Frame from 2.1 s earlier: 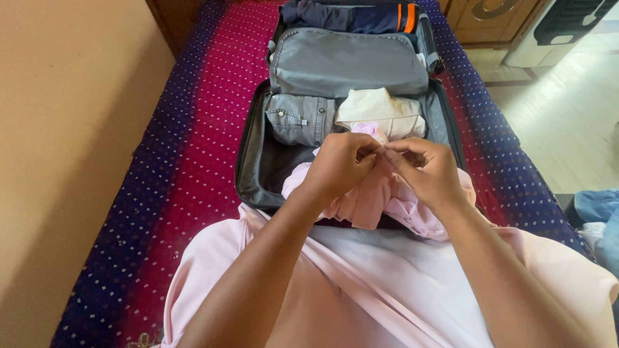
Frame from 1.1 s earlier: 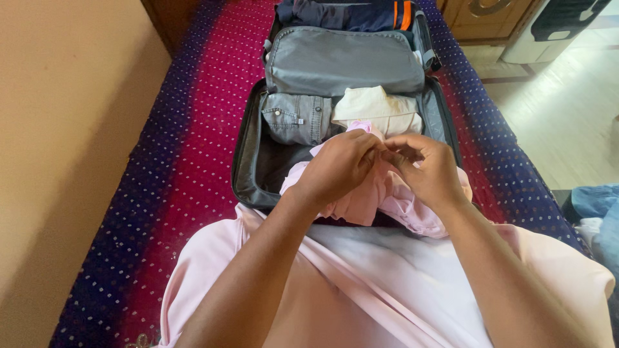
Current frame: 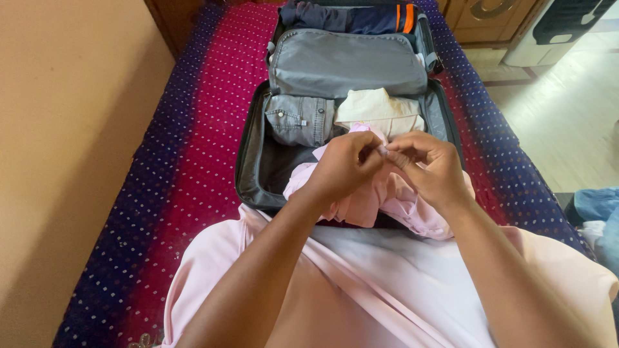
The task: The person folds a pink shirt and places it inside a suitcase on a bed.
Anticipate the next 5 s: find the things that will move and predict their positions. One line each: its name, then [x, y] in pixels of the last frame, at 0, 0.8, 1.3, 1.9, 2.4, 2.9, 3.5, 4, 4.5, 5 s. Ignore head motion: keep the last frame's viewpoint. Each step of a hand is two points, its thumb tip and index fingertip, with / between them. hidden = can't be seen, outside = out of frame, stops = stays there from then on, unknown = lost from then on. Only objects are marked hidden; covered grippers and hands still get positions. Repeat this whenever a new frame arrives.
left hand: [380, 155]/[379, 151] [384, 161]/[377, 155] [383, 157]/[379, 154] [382, 150]/[379, 156] [376, 144]/[378, 154] [385, 149]/[377, 156] [379, 145]/[378, 156] [383, 149]/[378, 161] [378, 145]/[382, 155] [377, 141]/[384, 144]
right hand: [387, 157]/[385, 152] [393, 154]/[387, 151] [388, 150]/[390, 159] [389, 154]/[385, 156] [395, 146]/[391, 152] [393, 152]/[388, 154] [386, 152]/[385, 154] [387, 152]/[392, 152] [387, 146]/[383, 151] [387, 160]/[383, 145]

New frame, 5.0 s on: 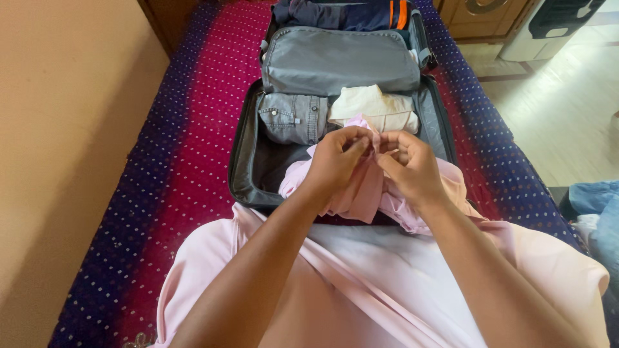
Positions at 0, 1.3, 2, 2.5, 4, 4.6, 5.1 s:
pink shirt: [372, 188] [376, 159] [376, 160] [386, 150] [362, 191] [361, 226] [355, 212]
left hand: [369, 138]/[376, 141] [324, 134]/[321, 123] [286, 113]/[297, 120] [299, 100]/[307, 108] [269, 234]/[270, 217] [293, 159]/[293, 159] [316, 149]/[314, 137]
right hand: [379, 157]/[375, 142] [400, 149]/[447, 80] [446, 114]/[413, 122] [481, 103]/[448, 94] [436, 201]/[435, 175] [412, 199]/[414, 168] [373, 150]/[381, 133]

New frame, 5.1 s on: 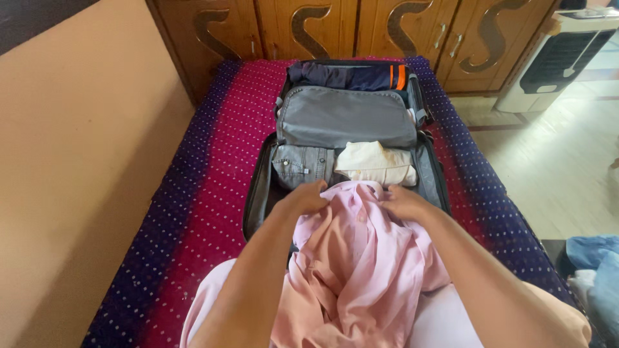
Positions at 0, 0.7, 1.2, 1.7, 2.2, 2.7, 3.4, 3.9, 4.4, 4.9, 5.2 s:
pink shirt: [363, 261] [369, 256] [366, 259] [370, 253] [375, 221] [373, 211] [368, 231] [364, 242] [372, 238] stops
left hand: [327, 201]/[325, 188] [353, 216]/[357, 194] [348, 209]/[336, 187] [337, 167]/[334, 162] [342, 147]/[336, 141] [313, 84]/[313, 73] [306, 198]/[297, 198] [344, 166]/[331, 175] [321, 170]/[325, 178] [366, 200]/[343, 197] [344, 204]/[339, 198]
right hand: [380, 203]/[387, 186] [360, 201]/[356, 181] [372, 214]/[380, 200] [381, 174]/[375, 157] [425, 125]/[414, 116] [423, 101]/[445, 98] [386, 166]/[399, 142] [336, 210]/[345, 177] [404, 156]/[402, 175] [429, 143]/[417, 133] [378, 182]/[382, 177]

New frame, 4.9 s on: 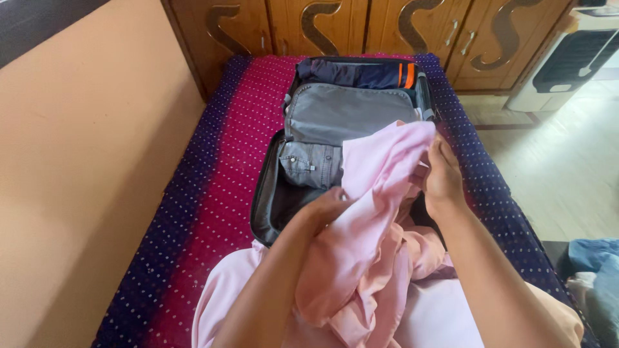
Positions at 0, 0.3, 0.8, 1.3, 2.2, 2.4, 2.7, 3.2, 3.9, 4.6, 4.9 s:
pink shirt: [375, 230] [374, 231] [400, 207] [414, 189] [367, 198] [381, 192] [373, 197] [361, 205] [357, 202] stops
left hand: [369, 196]/[347, 193] [348, 199]/[343, 194] [348, 205]/[330, 188] [332, 129]/[339, 138] [407, 119]/[409, 113] [390, 188]/[379, 143] [376, 181]/[367, 182] [364, 188]/[363, 176] [352, 189]/[346, 189] [362, 197]/[364, 190] [367, 205]/[369, 200]
right hand: [433, 141]/[421, 131] [382, 178]/[387, 173] [460, 167]/[438, 166] [516, 119]/[497, 109] [375, 157]/[375, 142] [408, 123]/[397, 117] [400, 127]/[392, 136] [380, 196]/[377, 186] [390, 199]/[378, 177] [382, 210]/[390, 198] [378, 213]/[378, 204]

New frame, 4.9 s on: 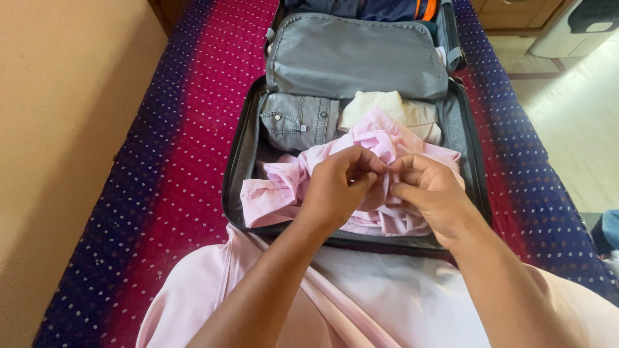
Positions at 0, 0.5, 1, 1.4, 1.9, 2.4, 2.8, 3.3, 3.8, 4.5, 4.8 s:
left hand: [377, 177]/[381, 170] [389, 186]/[377, 188] [393, 190]/[380, 171] [392, 194]/[384, 173] [371, 181]/[364, 169] [361, 181]/[358, 175] [363, 181]/[358, 174] [380, 174]/[378, 170] [342, 200]/[326, 197] [379, 182]/[378, 173] [390, 189]/[379, 178]
right hand: [391, 187]/[391, 174] [405, 186]/[398, 158] [402, 190]/[390, 150] [405, 189]/[387, 154] [412, 169]/[405, 153] [394, 189]/[391, 159] [397, 183]/[391, 172] [390, 178]/[388, 167] [401, 166]/[400, 162] [386, 180]/[391, 162] [396, 167]/[392, 148]

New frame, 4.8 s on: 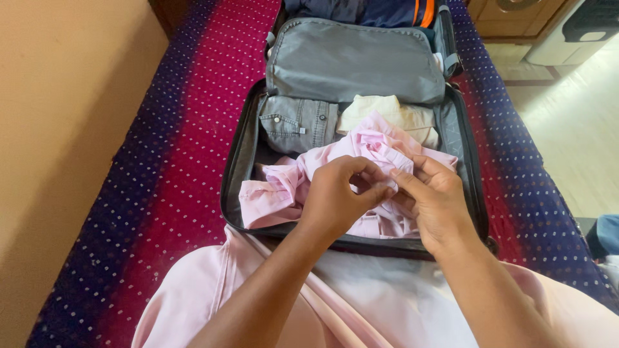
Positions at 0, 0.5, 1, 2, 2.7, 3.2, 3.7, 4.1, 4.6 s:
left hand: [389, 192]/[379, 181] [386, 184]/[378, 186] [378, 195]/[375, 193] [386, 181]/[382, 176] [387, 173]/[380, 170] [381, 177]/[378, 172] [381, 172]/[381, 168] [389, 176]/[383, 179] [379, 174]/[382, 176]
right hand: [396, 171]/[392, 152] [401, 170]/[394, 164] [394, 172]/[399, 161] [398, 174]/[390, 158] [402, 173]/[391, 170] [409, 173]/[394, 170] [397, 183]/[394, 174] [390, 184]/[390, 174] [389, 184]/[388, 172]

